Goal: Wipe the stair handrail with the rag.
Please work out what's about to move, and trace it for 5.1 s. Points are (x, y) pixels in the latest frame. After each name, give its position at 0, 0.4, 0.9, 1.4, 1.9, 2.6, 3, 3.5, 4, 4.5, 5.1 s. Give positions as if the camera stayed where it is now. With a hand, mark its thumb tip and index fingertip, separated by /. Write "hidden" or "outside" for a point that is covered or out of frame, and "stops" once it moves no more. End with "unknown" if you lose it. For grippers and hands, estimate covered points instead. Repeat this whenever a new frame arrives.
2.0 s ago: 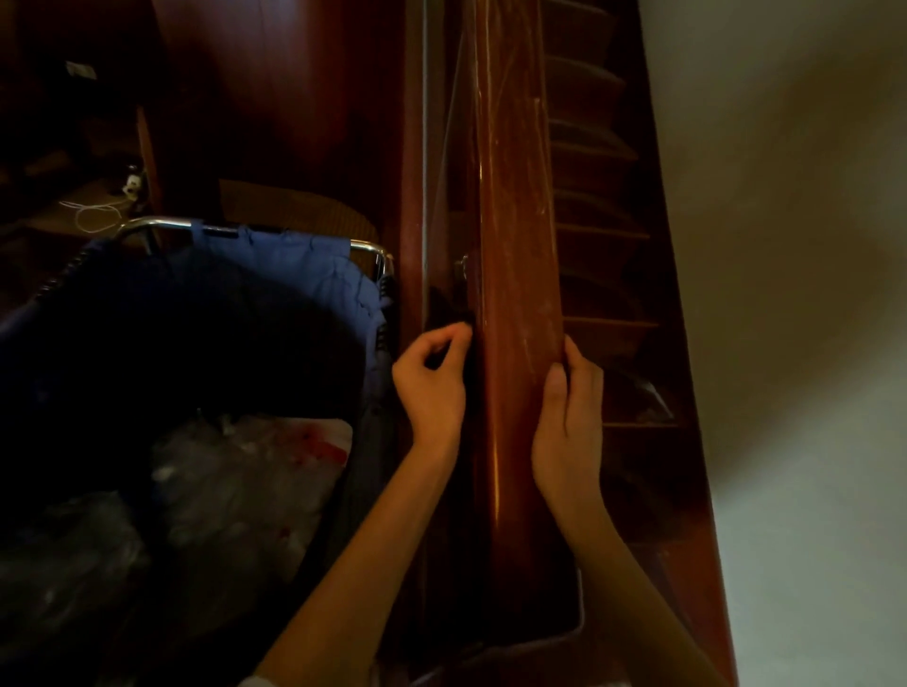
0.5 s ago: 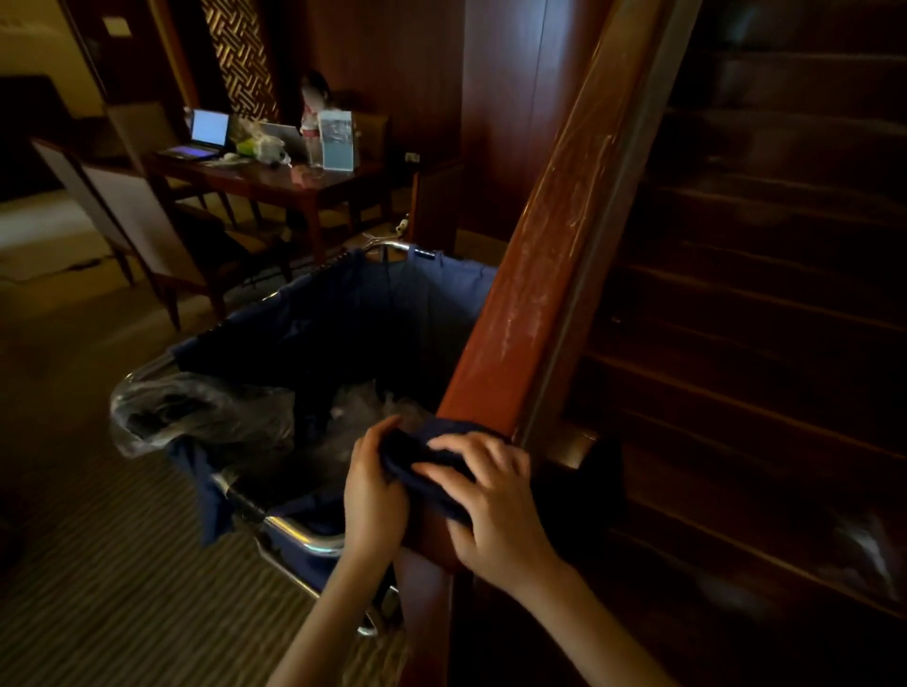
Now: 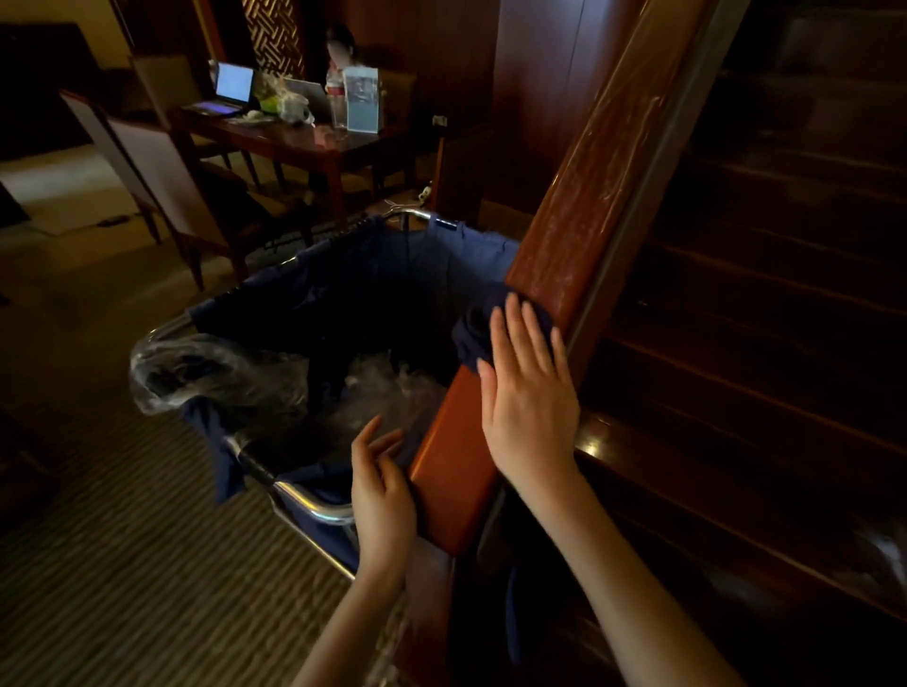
dark blue rag: (489, 334) (454, 361) (402, 542) (493, 653) (566, 587) (516, 406) (507, 366) (505, 334) (552, 248) (539, 269) (640, 212)
left hand: (382, 457)/(380, 416) (374, 470)/(356, 428) (403, 577)/(396, 536) (466, 635)/(481, 624) (516, 531)/(519, 556) (427, 484)/(366, 481) (422, 489)/(377, 487) (426, 464)/(387, 437) (483, 348)/(447, 326) (473, 357)/(444, 330) (561, 233)/(576, 188)
right hand: (488, 358)/(504, 314) (449, 359)/(471, 309) (435, 496)/(409, 494) (506, 575)/(429, 556) (531, 627)/(557, 527) (517, 441)/(485, 430) (462, 396)/(464, 380) (512, 353)/(514, 346) (551, 268)/(531, 201) (544, 286)/(529, 257) (618, 191)/(644, 185)

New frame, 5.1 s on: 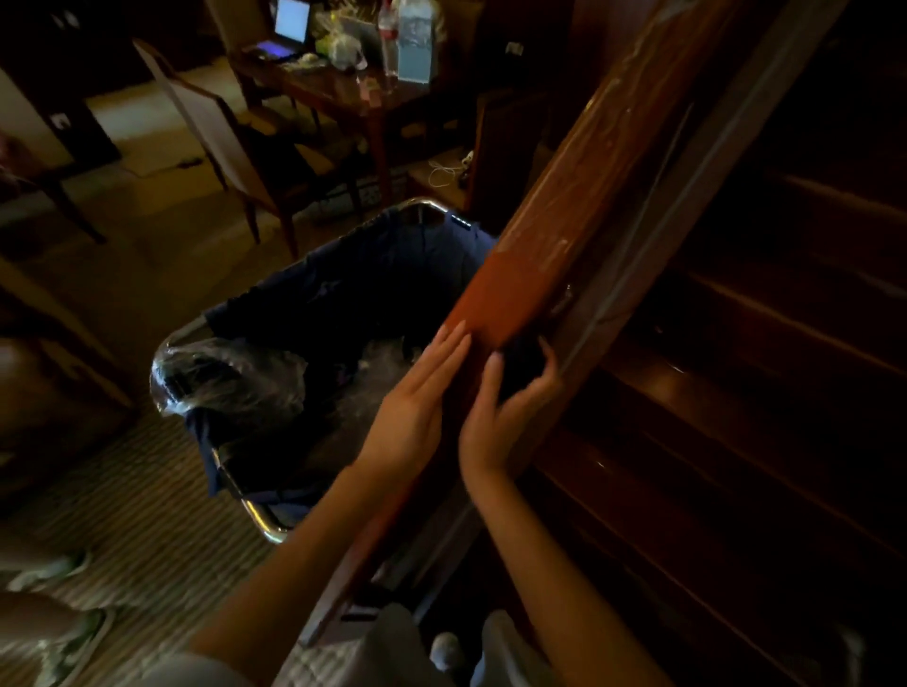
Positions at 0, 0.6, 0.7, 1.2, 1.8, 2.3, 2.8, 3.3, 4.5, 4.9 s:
dark blue rag: (520, 368) (547, 340) (524, 365) (538, 343) (574, 265) (594, 266) (566, 370) (583, 460) (519, 405) (511, 412)
left hand: (435, 383)/(459, 335) (473, 341)/(500, 301) (482, 343)/(502, 300) (487, 340)/(502, 300) (474, 346)/(504, 301) (467, 346)/(504, 301) stops
right hand: (497, 348)/(537, 334) (529, 335)/(555, 330) (508, 361)/(531, 354) (515, 332)/(538, 322) (560, 260)/(586, 250) (580, 256)/(598, 252) (556, 351)/(558, 355) (558, 417)/(596, 423) (514, 372)/(536, 367) (504, 384)/(507, 378)

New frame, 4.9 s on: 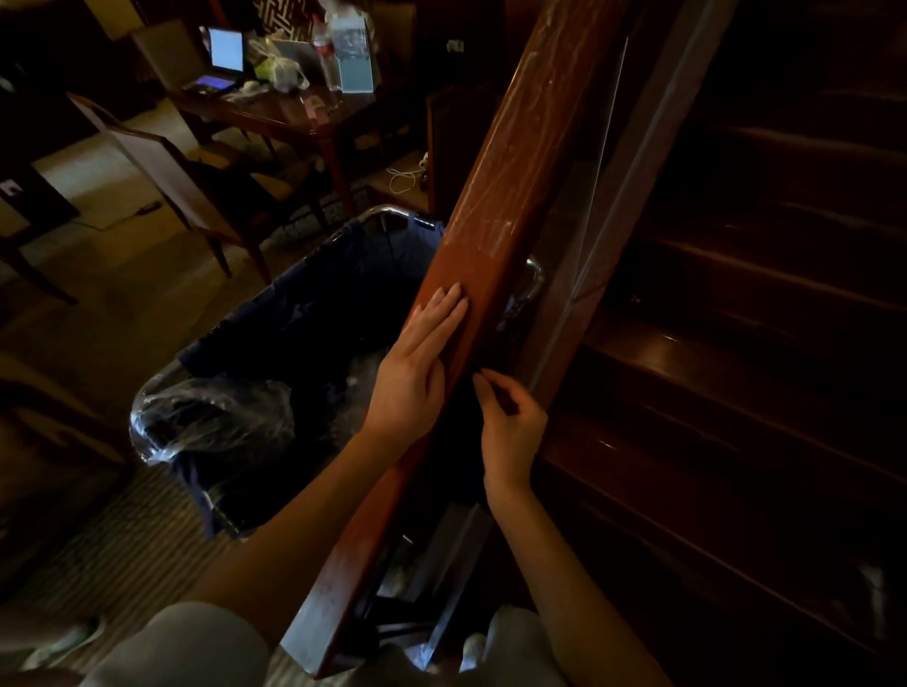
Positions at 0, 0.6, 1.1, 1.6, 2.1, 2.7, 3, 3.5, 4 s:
dark blue rag: (489, 404) (544, 268) (538, 293) (577, 207) (506, 357) (520, 324) (486, 389) (494, 377) (527, 305)
left hand: (432, 348)/(458, 296) (482, 316)/(494, 260) (490, 301)/(498, 244) (488, 304)/(492, 248) (459, 298)/(479, 264) (451, 306)/(479, 262) stops
right hand: (478, 376)/(480, 370) (537, 238)/(545, 233) (525, 266)/(528, 262) (567, 180)/(569, 180) (496, 334)/(499, 337) (514, 296)/(515, 289) (478, 371)/(477, 371) (497, 332)/(483, 345) (516, 281)/(513, 273)

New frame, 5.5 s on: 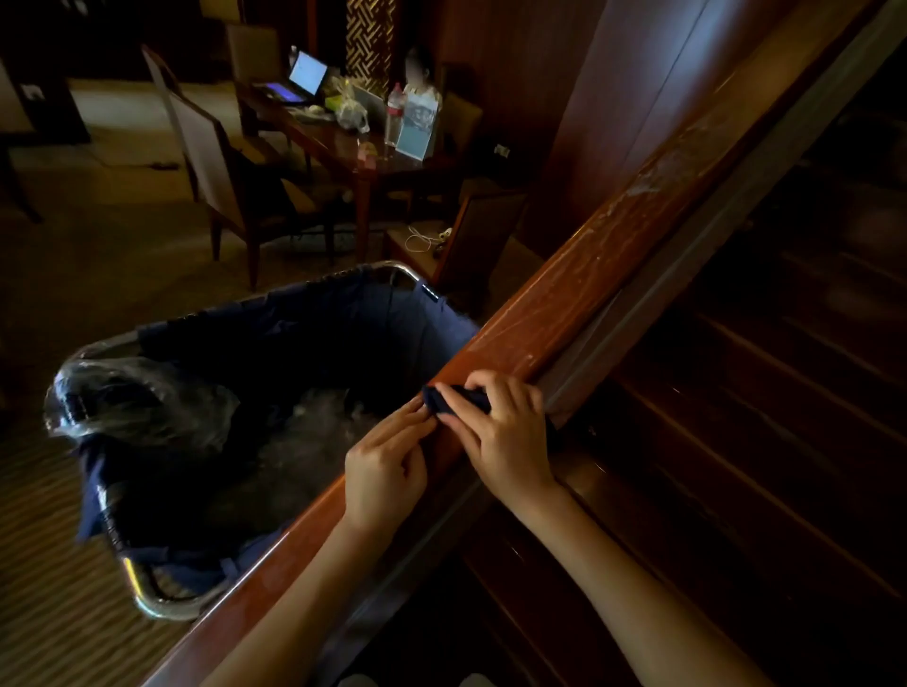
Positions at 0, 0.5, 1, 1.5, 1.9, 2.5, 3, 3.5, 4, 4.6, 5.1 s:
dark blue rag: (468, 401) (446, 398) (479, 382) (517, 376) (564, 349) (592, 358) (570, 338) (447, 347) (354, 283) (377, 405) (294, 483)
left hand: (410, 438)/(435, 421) (405, 435)/(432, 417) (404, 431)/(430, 418) (402, 437)/(431, 416) (403, 436)/(435, 413) (419, 411)/(454, 397) (418, 407)/(449, 412) (437, 314)/(453, 303) (362, 249)/(371, 245) (398, 392)/(411, 399) (314, 501)/(334, 471)
right hand: (446, 404)/(445, 378) (416, 391)/(424, 384) (450, 352)/(455, 348) (497, 321)/(498, 329) (574, 330)/(575, 340) (531, 274)/(540, 275) (510, 257)/(519, 253) (429, 278)/(429, 270) (389, 238)/(383, 226) (475, 312)/(472, 308) (447, 327)/(448, 327)

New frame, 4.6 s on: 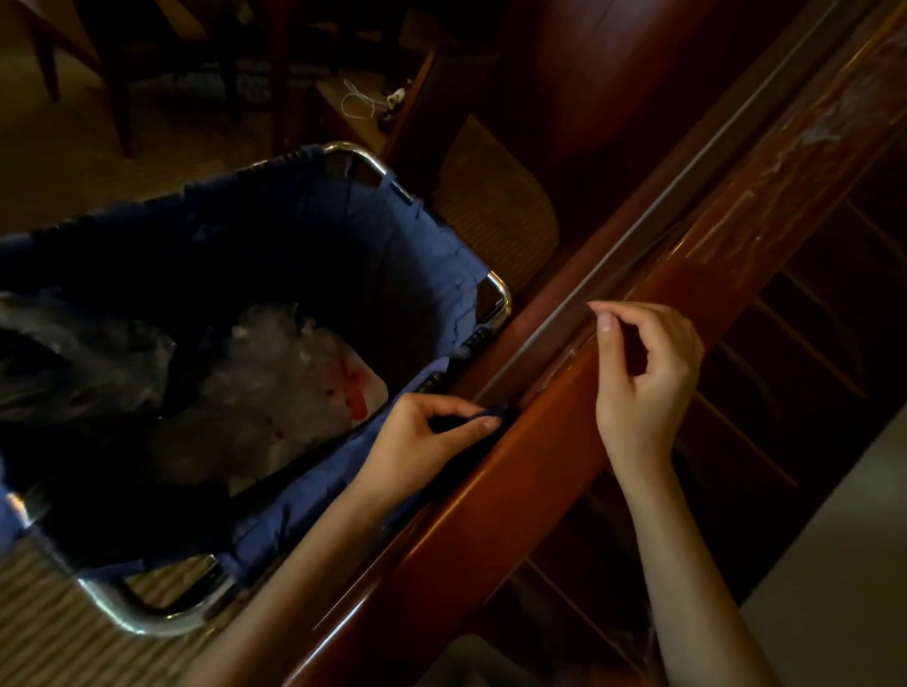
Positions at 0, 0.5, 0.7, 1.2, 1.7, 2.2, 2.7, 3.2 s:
dark blue rag: (461, 432) (368, 549) (399, 470) (456, 429) (495, 396) (523, 365) (580, 299) (606, 257)
left hand: (497, 421)/(503, 420) (402, 571)/(421, 529) (487, 464)/(505, 419) (511, 408)/(531, 383) (528, 369)/(532, 354) (561, 342)/(565, 347) (620, 278)/(624, 284) (677, 210)/(679, 221)
right hand: (605, 313)/(596, 304) (569, 336)/(561, 329) (583, 335)/(574, 325) (637, 338)/(625, 326) (637, 341)/(625, 332) (640, 343)/(628, 335) (660, 336)/(727, 326) (682, 338)/(726, 325)

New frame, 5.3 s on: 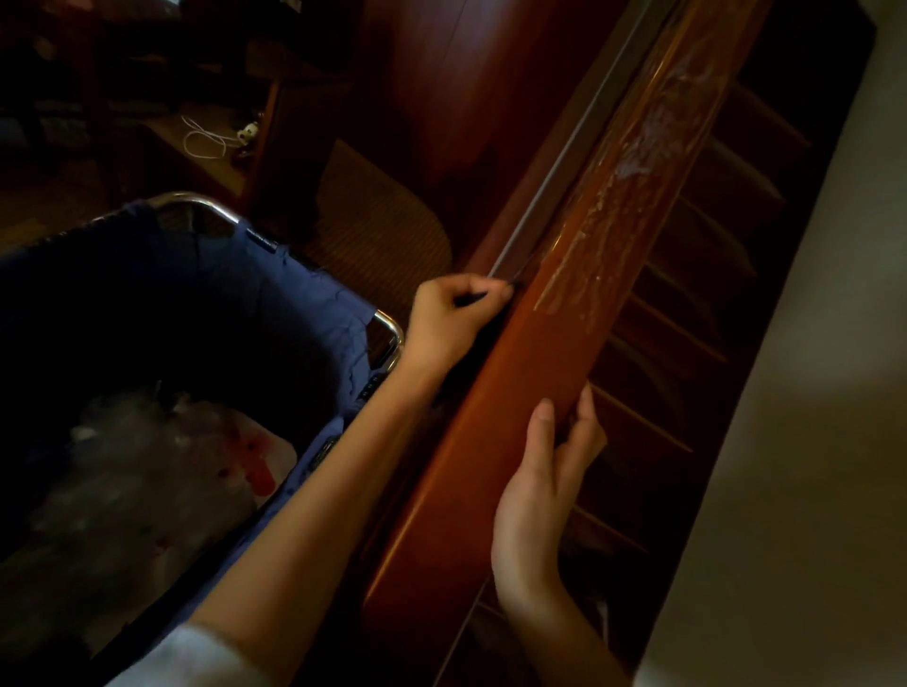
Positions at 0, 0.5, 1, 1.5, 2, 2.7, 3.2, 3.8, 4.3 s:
dark blue rag: (468, 347) (444, 371) (502, 269) (475, 412) (693, 504) (528, 410) (547, 420) (566, 345) hidden
left hand: (503, 293)/(508, 299) (477, 329)/(482, 334) (540, 228)/(549, 235) (511, 305)/(525, 314) (730, 354)/(771, 358) (519, 472)/(500, 407) (493, 474)/(480, 391) (478, 478)/(480, 403) unknown
right hand: (549, 402)/(584, 376) (558, 407)/(586, 374) (552, 404)/(600, 376) (577, 416)/(602, 377) (747, 492)/(711, 408) (520, 419)/(496, 367) (533, 395)/(507, 374) (552, 277)/(548, 241) unknown

